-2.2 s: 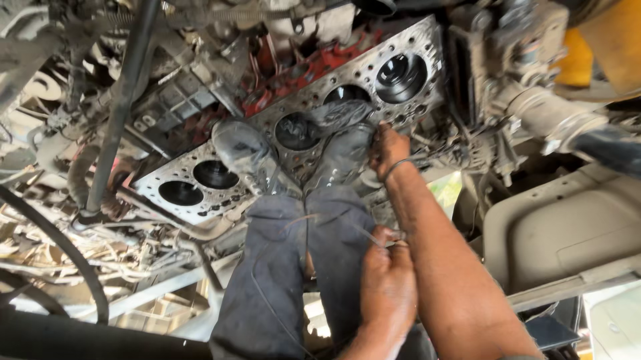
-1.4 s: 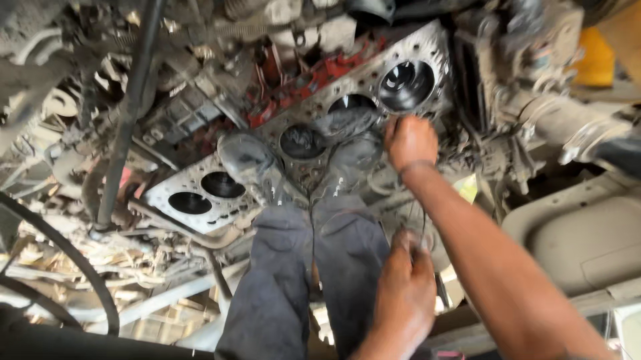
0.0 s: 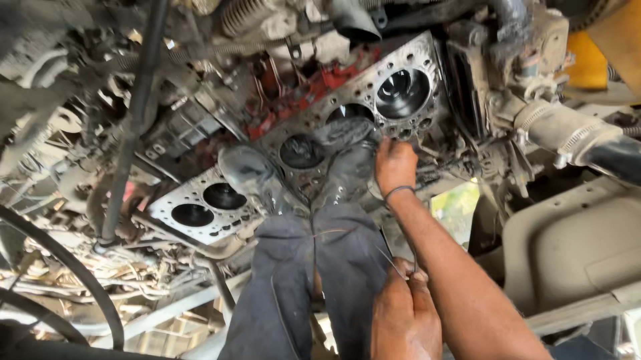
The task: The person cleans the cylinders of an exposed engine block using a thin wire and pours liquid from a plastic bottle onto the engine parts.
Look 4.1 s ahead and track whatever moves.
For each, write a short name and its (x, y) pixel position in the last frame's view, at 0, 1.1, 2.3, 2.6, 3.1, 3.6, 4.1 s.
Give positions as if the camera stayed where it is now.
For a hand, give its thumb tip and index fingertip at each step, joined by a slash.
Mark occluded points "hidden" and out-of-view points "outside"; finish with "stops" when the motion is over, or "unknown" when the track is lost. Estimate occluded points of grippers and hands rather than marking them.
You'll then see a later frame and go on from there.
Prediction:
thin metal wire: (395, 266) (397, 229) (405, 236) (408, 240) (400, 238) (400, 230) (403, 235)
left hand: (411, 264)/(413, 261) (422, 237)/(420, 239) (416, 254)/(413, 245) (427, 255)/(415, 238) (422, 265)/(416, 260) (419, 270)/(406, 246) (420, 276)/(408, 247)
right hand: (384, 121)/(386, 133) (401, 117)/(393, 129) (389, 116)/(390, 123) (390, 115)/(391, 122) (390, 127)/(392, 130) (396, 115)/(396, 125) (393, 121)/(393, 125)

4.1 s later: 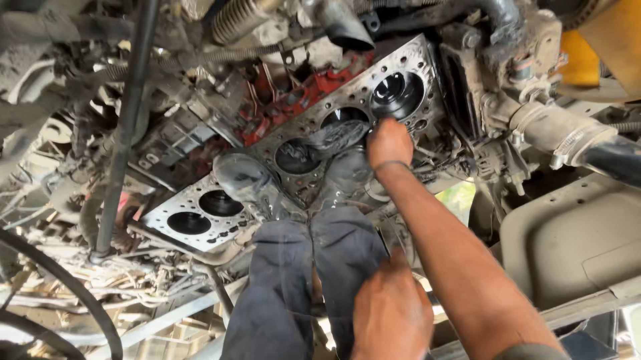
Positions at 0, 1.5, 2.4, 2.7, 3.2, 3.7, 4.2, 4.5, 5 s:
thin metal wire: (393, 245) (396, 250) (410, 256) (409, 261) (455, 299) (395, 245) (410, 239) (419, 212) (429, 218)
left hand: (408, 285)/(396, 258) (406, 285)/(402, 273) (422, 291)/(408, 253) (415, 283)/(400, 242) (458, 353)/(448, 333) (390, 320)/(389, 309) (407, 315)/(406, 298) (423, 293)/(420, 271) (438, 285)/(431, 261)
right hand: (380, 134)/(381, 138) (376, 144)/(378, 146) (375, 125)/(379, 133) (376, 141)/(379, 130) (436, 199)/(437, 203) (414, 134)/(415, 153) (437, 121)/(436, 134) (451, 108)/(450, 120) (444, 99)/(443, 111)

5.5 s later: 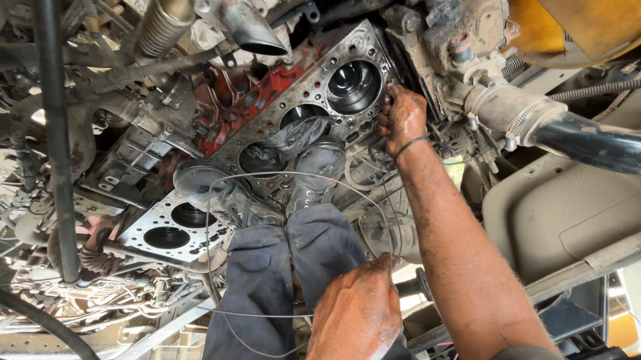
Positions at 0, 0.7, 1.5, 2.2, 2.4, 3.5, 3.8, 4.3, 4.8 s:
thin metal wire: (381, 212) (363, 216) (347, 217) (357, 197) (362, 187) (344, 233) (362, 234) (337, 201) (315, 206)
left hand: (385, 287)/(386, 263) (375, 278)/(382, 257) (369, 269)/(376, 256) (379, 240)/(388, 215) (374, 241)/(380, 210) (382, 247)/(396, 226) (391, 244)/(399, 224) (344, 202)/(356, 188) (334, 225)/(346, 211)
right hand: (392, 84)/(391, 99) (390, 85)/(385, 105) (386, 82)/(380, 101) (413, 84)/(399, 90) (411, 80)/(399, 86) (353, 88)/(356, 104) (378, 102)/(372, 102) (412, 93)/(407, 91) (370, 69)/(366, 75)

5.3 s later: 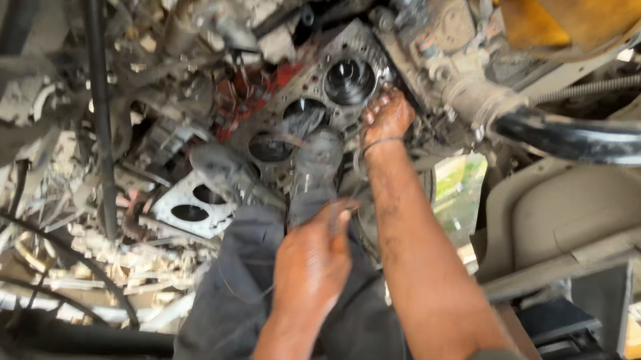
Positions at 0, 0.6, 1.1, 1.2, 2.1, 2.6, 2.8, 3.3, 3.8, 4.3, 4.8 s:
thin metal wire: (333, 195) (337, 172) (333, 185) (333, 196) (366, 171) (366, 177) (357, 179) (345, 168) (358, 160) (357, 166) (332, 176)
left hand: (348, 207)/(356, 192) (340, 191)/(349, 180) (332, 217)/(338, 205) (334, 214)/(338, 204) (368, 198)/(374, 192) (371, 217)/(375, 211) (373, 208)/(374, 206) (341, 199)/(347, 197) (359, 194)/(355, 201) (351, 194)/(353, 188) (340, 182)/(346, 157)
right hand: (393, 92)/(386, 90) (392, 74)/(390, 74) (378, 80)/(378, 89) (364, 85)/(365, 94) (380, 74)/(375, 80) (373, 79)/(373, 90) (378, 81)/(370, 80) (384, 82)/(370, 84) (378, 79)/(372, 80) (374, 77)/(364, 79) (372, 75)/(363, 74)

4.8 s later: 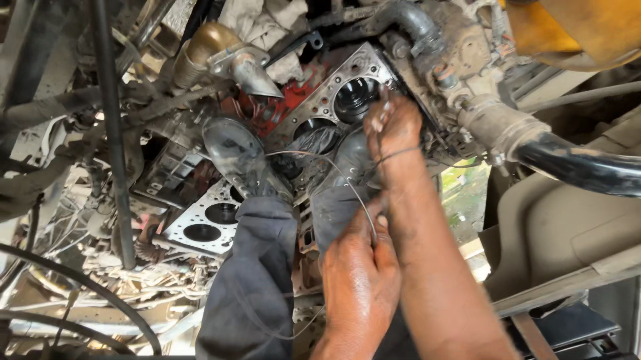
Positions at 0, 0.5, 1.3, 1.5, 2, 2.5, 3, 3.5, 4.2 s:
thin metal wire: (361, 200) (360, 205) (366, 210) (367, 212) (371, 205) (383, 194) (379, 208) (369, 192) (354, 195)
left hand: (377, 217)/(381, 190) (384, 235)/(391, 215) (382, 245)/(386, 218) (381, 245)/(386, 219) (380, 249)/(387, 224) (392, 248)/(400, 224) (392, 230)/(396, 212) (383, 222)/(386, 205) (378, 218)/(379, 203)
right hand: (392, 92)/(384, 92) (400, 90)/(388, 94) (396, 88)/(383, 85) (397, 88)/(391, 92) (407, 80)/(406, 87) (402, 104)/(393, 110) (385, 93)/(388, 98) (417, 106)/(408, 109) (406, 94)/(395, 101)

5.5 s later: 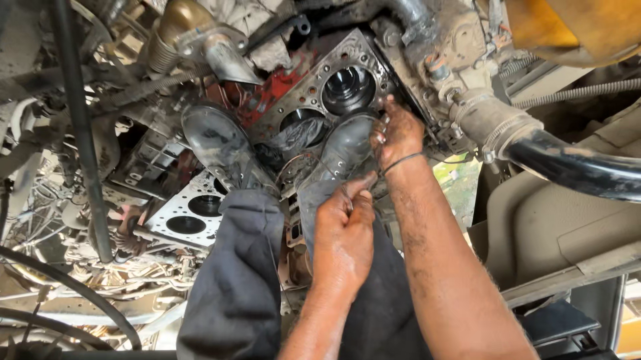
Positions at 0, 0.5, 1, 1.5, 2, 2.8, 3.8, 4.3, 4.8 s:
thin metal wire: (349, 195) (356, 193) (352, 196) (356, 193) (362, 198) (361, 206) (374, 183) (381, 159) (385, 175)
left hand: (368, 195)/(374, 180) (359, 202)/(358, 176) (365, 211)/(368, 195) (359, 208)/(365, 210) (365, 208)/(367, 207) (370, 228)/(370, 227) (394, 198)/(398, 211) (384, 167)/(387, 198) (406, 164)/(408, 184)
right hand: (389, 93)/(382, 100) (397, 91)/(393, 102) (399, 94)/(396, 104) (395, 91)/(390, 106) (400, 102)/(395, 114) (387, 78)/(389, 85) (387, 89)/(382, 96) (392, 98)/(391, 106) (386, 93)/(388, 103)

